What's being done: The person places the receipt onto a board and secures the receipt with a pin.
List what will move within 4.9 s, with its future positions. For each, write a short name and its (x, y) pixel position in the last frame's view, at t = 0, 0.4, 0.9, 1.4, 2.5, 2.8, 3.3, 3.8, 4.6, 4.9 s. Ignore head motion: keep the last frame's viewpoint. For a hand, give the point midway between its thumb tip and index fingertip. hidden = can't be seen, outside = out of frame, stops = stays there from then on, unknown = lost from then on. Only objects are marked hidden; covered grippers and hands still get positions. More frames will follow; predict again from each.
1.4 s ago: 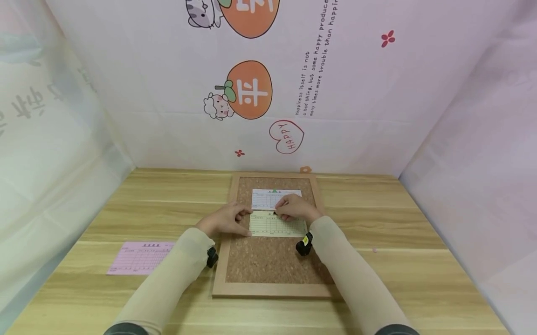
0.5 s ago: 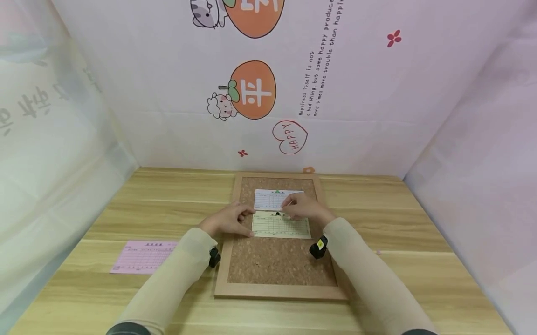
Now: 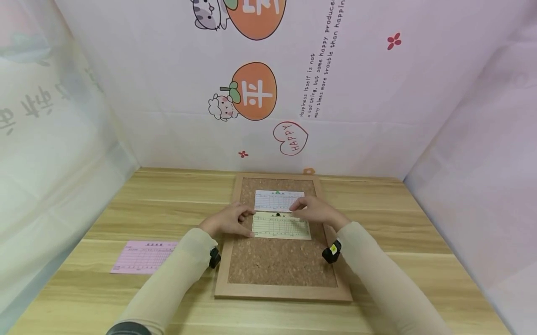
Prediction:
left hand: (259, 224) (259, 224) (260, 225) (259, 225) (260, 225) (260, 225) (257, 220) (238, 220) (194, 220) (176, 221)
right hand: (297, 212) (304, 214) (314, 219) (324, 226) (336, 235) stops

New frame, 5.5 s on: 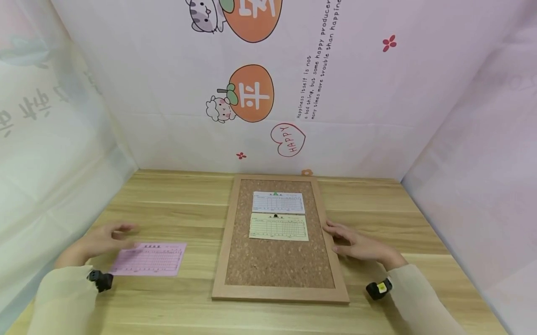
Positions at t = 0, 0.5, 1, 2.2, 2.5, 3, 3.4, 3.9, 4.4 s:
pink receipt: (149, 259) (149, 259) (141, 260) (145, 262) (144, 263) (145, 263) (147, 261) (147, 251) (146, 248)
left hand: (142, 235) (138, 242) (139, 246) (140, 247) (142, 247) (140, 246) (141, 244) (141, 230) (142, 225)

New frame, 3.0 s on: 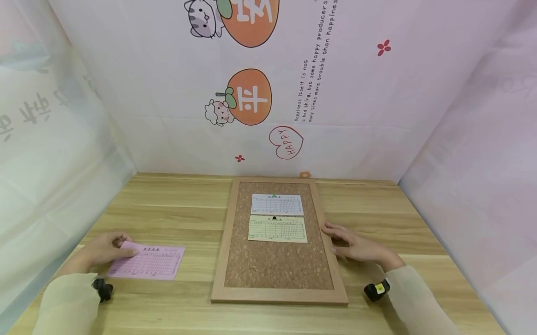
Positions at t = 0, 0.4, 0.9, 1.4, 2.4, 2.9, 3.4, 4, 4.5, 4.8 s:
pink receipt: (147, 262) (149, 259) (150, 248) (149, 243) (168, 229) (187, 226) (209, 228) (227, 231) (237, 237) (246, 240)
left hand: (139, 250) (140, 247) (140, 234) (141, 228) (155, 218) (175, 214) (199, 217) (217, 219) (229, 224) (236, 226)

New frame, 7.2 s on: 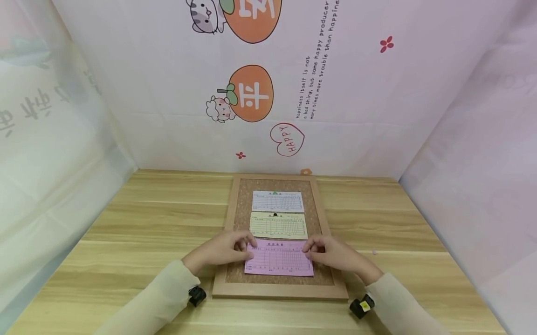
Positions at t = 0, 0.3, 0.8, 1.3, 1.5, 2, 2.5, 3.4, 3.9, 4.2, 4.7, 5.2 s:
right hand: (311, 255) (310, 255) (310, 255) (310, 255) (310, 255) (310, 255) (315, 249) (348, 236) (370, 238) (376, 240) (381, 247) (380, 251)

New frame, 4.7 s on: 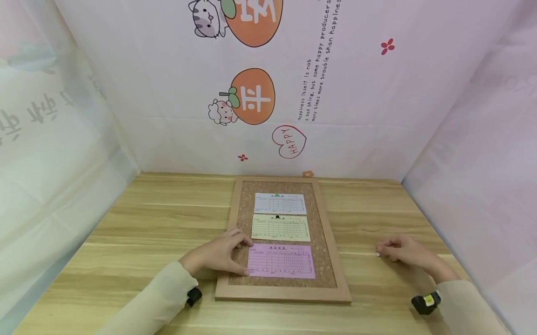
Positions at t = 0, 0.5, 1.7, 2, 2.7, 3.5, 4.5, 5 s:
light purple push pin: (378, 254) (377, 254) (372, 252) (370, 252) (357, 249) (336, 243) (306, 242) (292, 243)
right hand: (384, 249) (383, 253) (379, 253) (377, 252) (364, 248) (342, 241) (312, 243) (298, 244)

